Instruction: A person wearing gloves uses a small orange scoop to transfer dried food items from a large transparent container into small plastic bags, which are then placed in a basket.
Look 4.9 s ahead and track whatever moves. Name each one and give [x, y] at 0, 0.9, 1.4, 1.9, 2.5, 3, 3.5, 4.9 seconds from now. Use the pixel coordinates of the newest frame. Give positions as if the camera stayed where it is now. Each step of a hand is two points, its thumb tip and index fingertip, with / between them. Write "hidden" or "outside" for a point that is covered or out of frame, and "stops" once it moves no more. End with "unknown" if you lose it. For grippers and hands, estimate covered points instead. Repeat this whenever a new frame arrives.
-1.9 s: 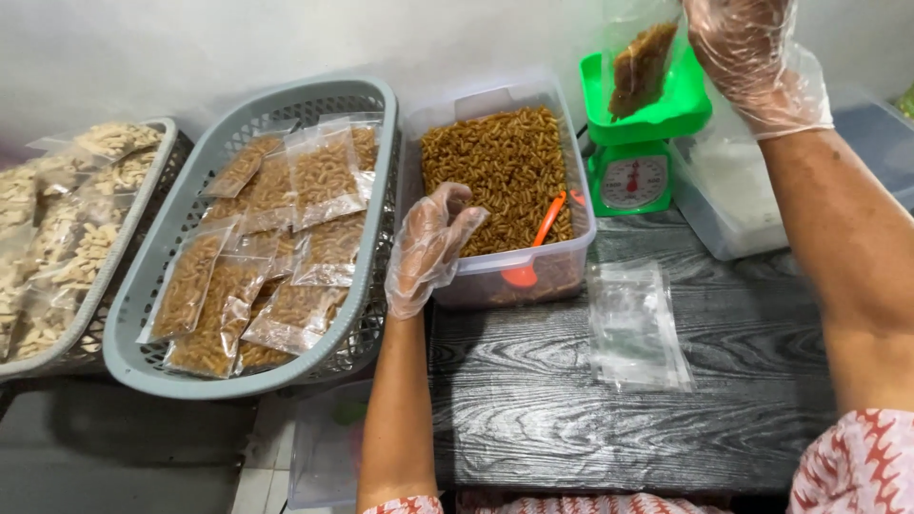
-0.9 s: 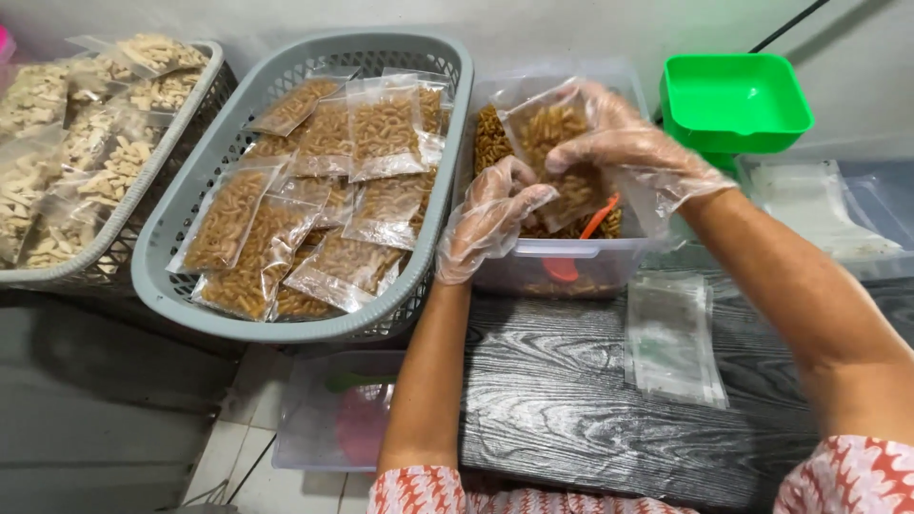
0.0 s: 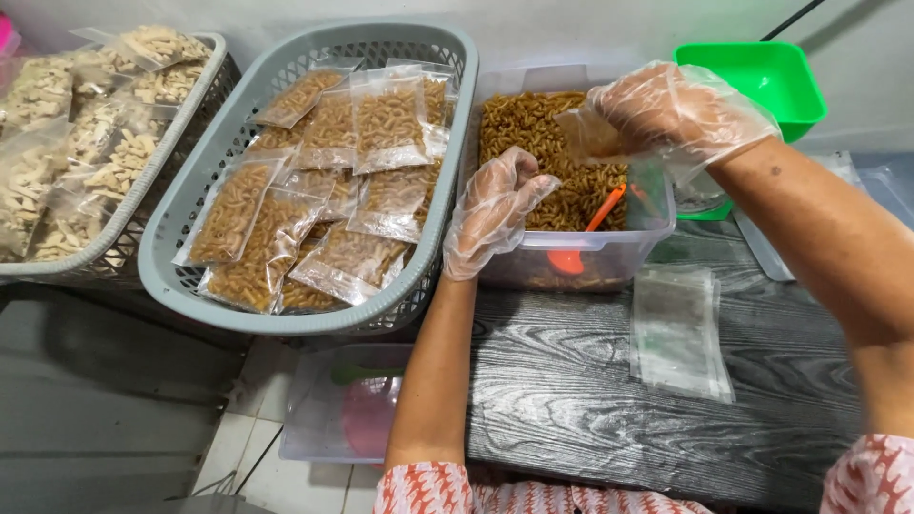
small clear bag of brown snacks: [607, 133] [552, 139] [665, 48] [694, 74] [734, 111] [727, 106] [654, 58] [558, 207]
left hand: [551, 174]/[535, 182] [519, 220]/[520, 160] [555, 186]/[546, 165] [557, 187]/[544, 171] [568, 186]/[546, 172] [567, 187]/[545, 173] [557, 186]/[540, 141] [555, 177]/[549, 191]
right hand: [610, 139]/[626, 116] [563, 123]/[564, 86] [742, 7]/[776, 17] unknown

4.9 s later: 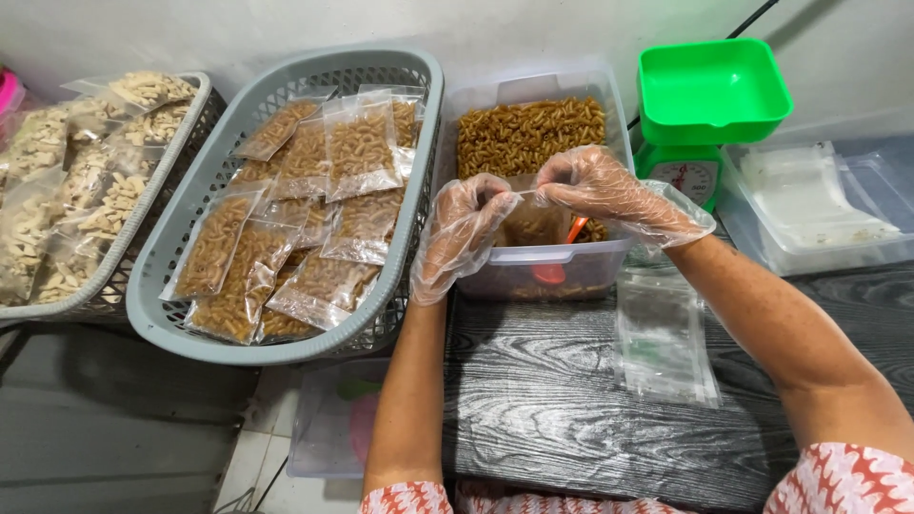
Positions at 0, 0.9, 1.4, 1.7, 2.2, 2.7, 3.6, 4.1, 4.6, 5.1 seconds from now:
small clear bag of brown snacks: [531, 217] [532, 165] [518, 166] [529, 165] [465, 131] [287, 268] stops
small clear zip bag: [664, 338] [664, 338] [664, 338] [664, 338] [664, 338] [664, 338] [664, 338] [667, 328] [700, 262] [591, 348]
left hand: [517, 192]/[514, 205] [535, 217]/[513, 152] [527, 190]/[486, 147] [513, 177]/[491, 152] [465, 188]/[493, 168] [467, 211]/[479, 190] [523, 191]/[508, 178] [524, 179]/[510, 181] [550, 186]/[549, 167] [548, 315]/[616, 202]
right hand: [540, 194]/[537, 190] [554, 118]/[550, 118] [496, 193]/[495, 132] [519, 166]/[540, 112] [460, 138]/[448, 119] [338, 229]/[322, 207] [673, 299]/[674, 266] [707, 276]/[704, 271] [752, 221]/[746, 216] [613, 257]/[607, 237]

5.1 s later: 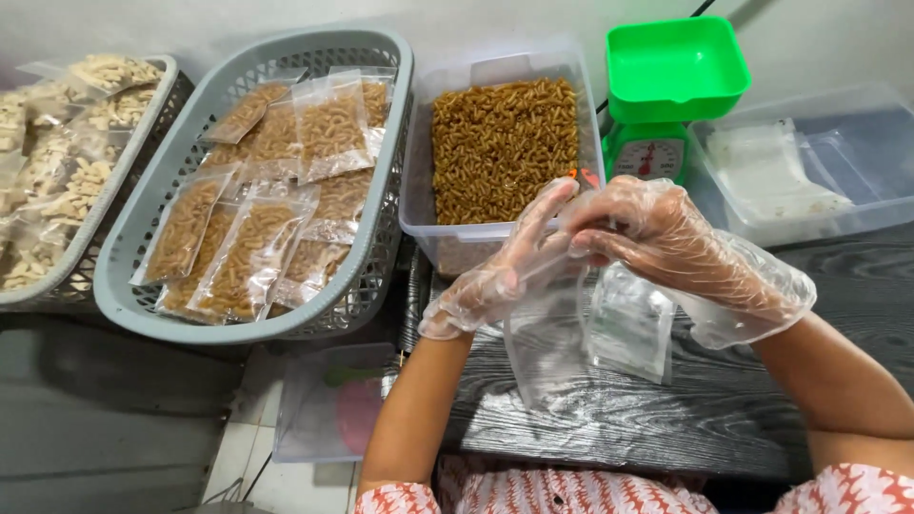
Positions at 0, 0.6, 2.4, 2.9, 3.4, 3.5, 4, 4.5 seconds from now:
small clear zip bag: [547, 328] [543, 352] [492, 153] [490, 134] [481, 165] [476, 162] [486, 167] [482, 172]
small orange scoop: [570, 177] [570, 177] [570, 177] [570, 177] [570, 177] [570, 177] [541, 234] hidden
left hand: [508, 298]/[579, 187] [533, 247]/[557, 190] [521, 167]/[526, 109] [519, 151]/[521, 121] [528, 194]/[485, 129] [519, 190]/[487, 137] [529, 194]/[494, 138] [529, 186]/[499, 138]
right hand: [575, 241]/[569, 221] [547, 262]/[542, 231] [587, 117]/[578, 115] [545, 108]/[530, 103] [522, 133]/[521, 132] [541, 128]/[539, 145] [543, 209]/[545, 196] [541, 223]/[542, 208]

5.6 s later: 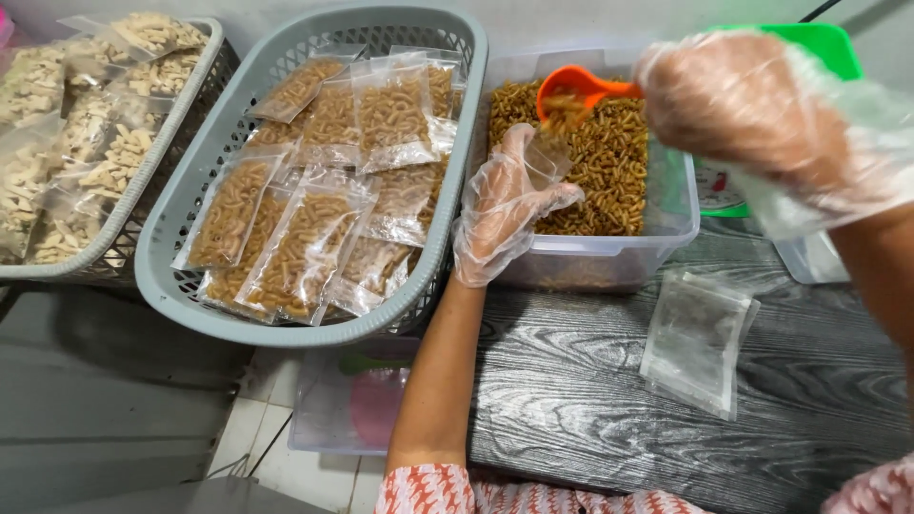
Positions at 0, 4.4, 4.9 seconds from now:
small orange scoop: [583, 93] [615, 203] [567, 102]
left hand: [582, 186]/[537, 129] [584, 190]/[555, 135] [584, 180]/[546, 132]
right hand: [657, 74]/[650, 83] [651, 166]/[651, 176] [686, 100]/[662, 90]

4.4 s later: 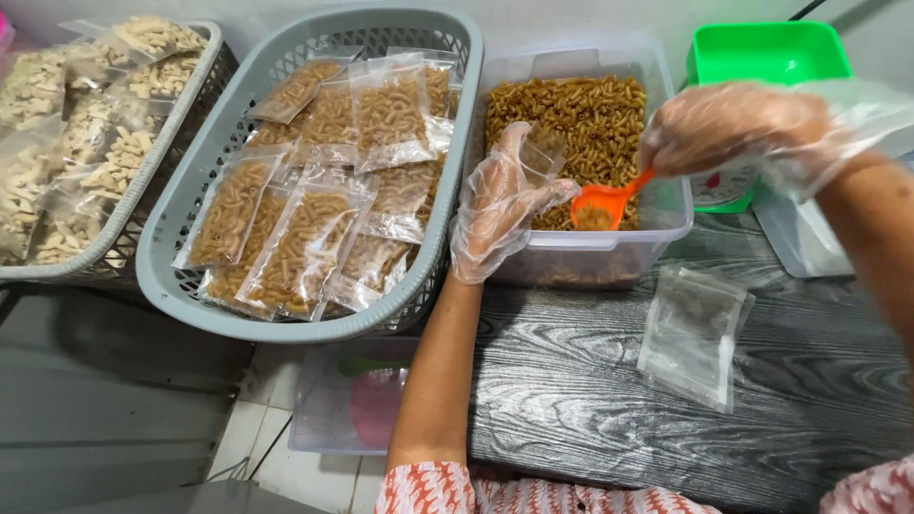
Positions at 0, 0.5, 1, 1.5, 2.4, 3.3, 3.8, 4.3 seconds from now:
small orange scoop: [610, 201] [558, 103] [613, 214] [618, 204] [556, 94] [616, 229] [609, 107] [583, 87]
left hand: [579, 189]/[549, 135] [578, 179]/[540, 132] [581, 184]/[542, 129] [573, 190]/[545, 132] [582, 183]/[544, 129] [589, 190]/[539, 129] [576, 187]/[543, 130] [577, 180]/[532, 125]
right hand: [645, 165]/[646, 175] [678, 99]/[654, 90] [651, 170]/[623, 161] [661, 159]/[655, 171] [633, 101]/[637, 104] [610, 210]/[627, 207] [678, 96]/[678, 97] [653, 86]/[652, 101]

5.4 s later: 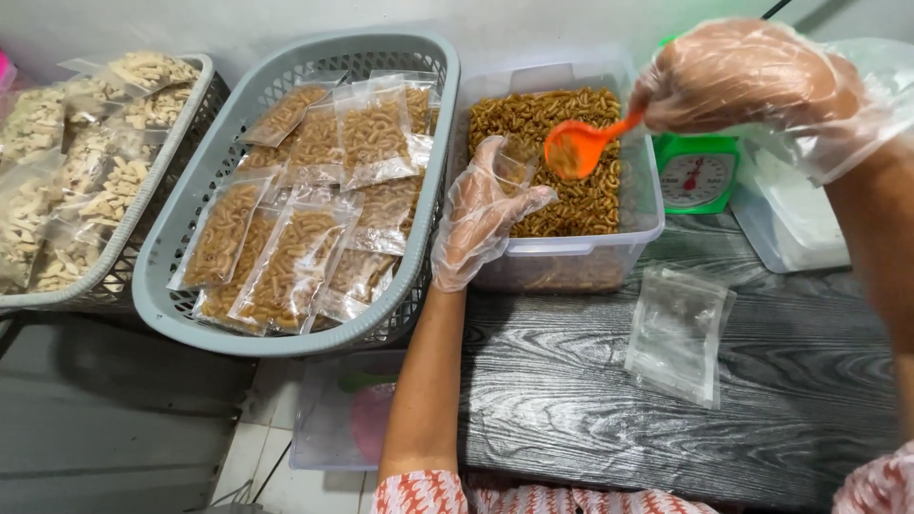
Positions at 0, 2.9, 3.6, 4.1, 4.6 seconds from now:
small clear zip bag: [514, 171] [545, 130] [632, 135] [638, 134] [603, 119]
small orange scoop: [586, 144] [589, 256] stops
left hand: [555, 188]/[517, 140] [506, 170]/[557, 191] [567, 199]/[556, 191] [567, 200]/[554, 193] [564, 211]/[540, 129]
right hand: [685, 118]/[635, 117] [534, 161]/[522, 124] [595, 150]/[695, 136] [634, 152]/[694, 143] [591, 144]/[589, 95]

